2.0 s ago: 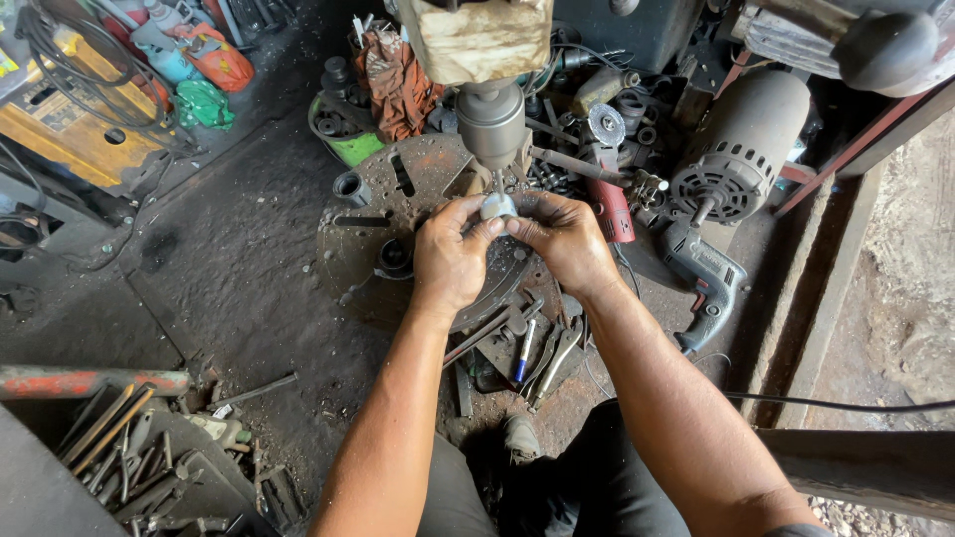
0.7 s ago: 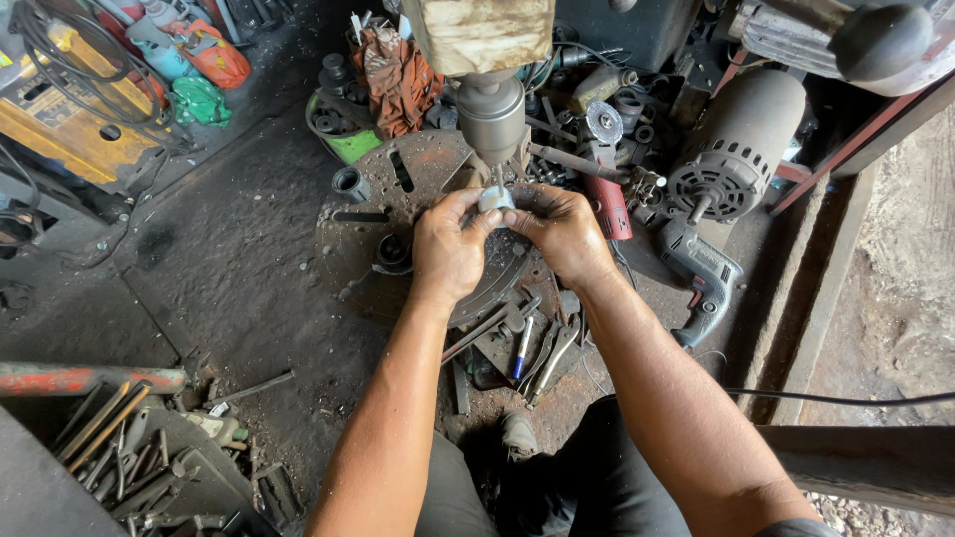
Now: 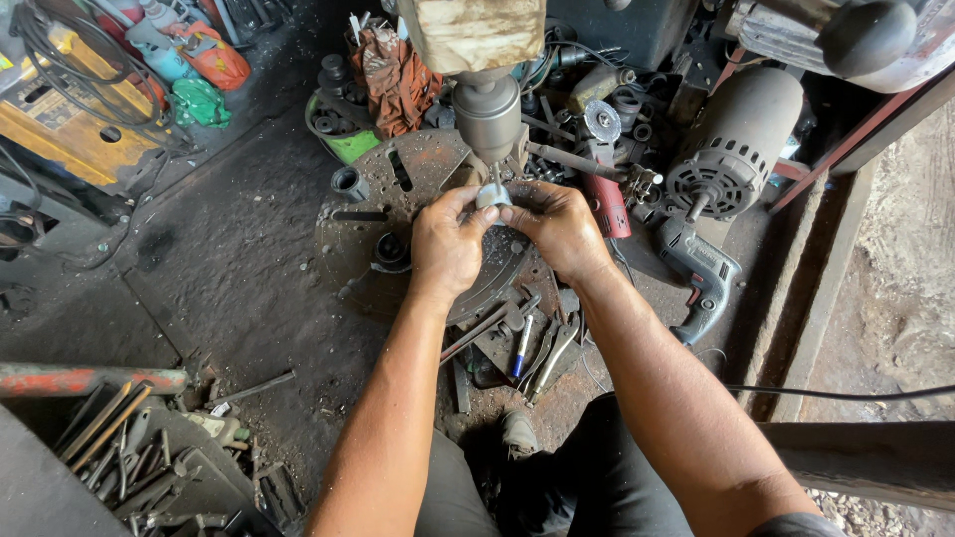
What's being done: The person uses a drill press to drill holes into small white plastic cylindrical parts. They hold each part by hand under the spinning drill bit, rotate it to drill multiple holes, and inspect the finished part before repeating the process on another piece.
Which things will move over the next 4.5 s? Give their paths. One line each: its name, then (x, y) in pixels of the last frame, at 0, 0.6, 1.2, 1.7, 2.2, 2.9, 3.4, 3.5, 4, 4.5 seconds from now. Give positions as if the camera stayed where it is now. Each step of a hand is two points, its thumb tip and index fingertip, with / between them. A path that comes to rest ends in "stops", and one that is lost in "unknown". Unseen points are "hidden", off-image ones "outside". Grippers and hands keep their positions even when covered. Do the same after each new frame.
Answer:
small white plastic cylindrical bushing: (492, 195) (492, 196) (492, 196) (491, 195) (492, 194) (495, 199) (501, 216) (499, 212) (495, 207) (497, 204)
left hand: (498, 205)/(489, 189) (497, 204)/(489, 189) (496, 202)/(487, 187) (496, 202)/(488, 187) (497, 200)/(488, 188) (497, 211)/(487, 197) (505, 229)/(490, 204) (504, 225)/(490, 202) (499, 212)/(492, 201) (503, 210)/(493, 198)
right hand: (490, 210)/(494, 191) (490, 210)/(496, 189) (488, 209)/(495, 189) (486, 209)/(493, 189) (487, 209)/(494, 189) (489, 213)/(499, 194) (499, 230)/(506, 205) (497, 227)/(503, 206) (493, 218)/(499, 200) (493, 215)/(499, 196)

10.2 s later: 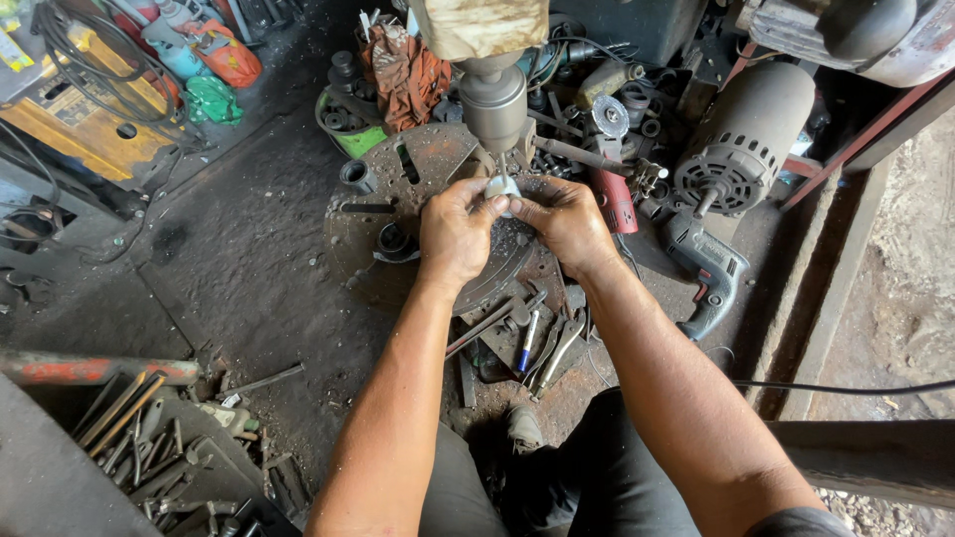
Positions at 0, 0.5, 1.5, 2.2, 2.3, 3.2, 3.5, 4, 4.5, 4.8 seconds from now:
small white plastic cylindrical bushing: (501, 186) (501, 187) (499, 186) (500, 188) (499, 187) (498, 186) (500, 187) (501, 189) (524, 248) (529, 297)
left hand: (510, 193)/(500, 182) (510, 193)/(499, 182) (506, 196)/(496, 181) (510, 197)/(500, 182) (510, 197)/(500, 180) (508, 195)/(499, 181) (509, 195)/(499, 180) (510, 195)/(500, 180) (515, 280)/(493, 234) (520, 321)/(525, 294)
right hand: (497, 197)/(503, 180) (495, 197)/(503, 180) (493, 198)/(501, 178) (495, 198)/(502, 179) (494, 199)/(501, 180) (495, 198)/(500, 178) (495, 198)/(502, 178) (497, 198)/(504, 179) (526, 267)/(531, 230) (526, 317)/(528, 276)

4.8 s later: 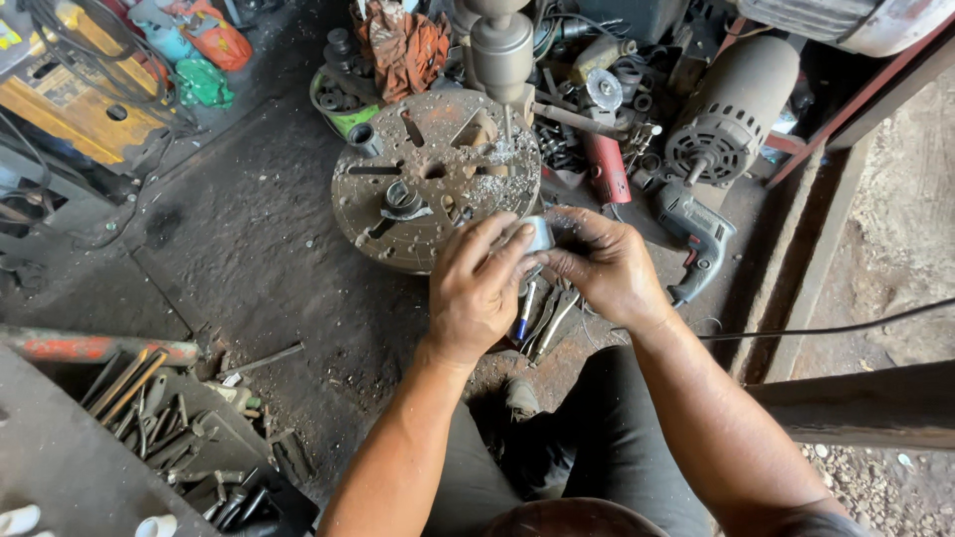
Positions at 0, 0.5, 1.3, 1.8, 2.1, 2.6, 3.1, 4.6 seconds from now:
small white plastic cylindrical bushing: (536, 234) (529, 274) (539, 270) (535, 240) (517, 195) (511, 160) (511, 149) (505, 143)
left hand: (528, 255)/(533, 227) (536, 304)/(516, 251) (547, 300)/(533, 267) (536, 264)/(523, 223) (524, 216)/(511, 184) (514, 173)/(501, 156) (513, 159)/(509, 145) (511, 149)/(503, 139)
right hand: (533, 256)/(534, 216) (536, 291)/(536, 243) (555, 277)/(557, 239) (540, 249)/(548, 213) (516, 209)/(521, 181) (511, 174)/(517, 159) (509, 156)/(516, 145) (506, 153)/(512, 144)

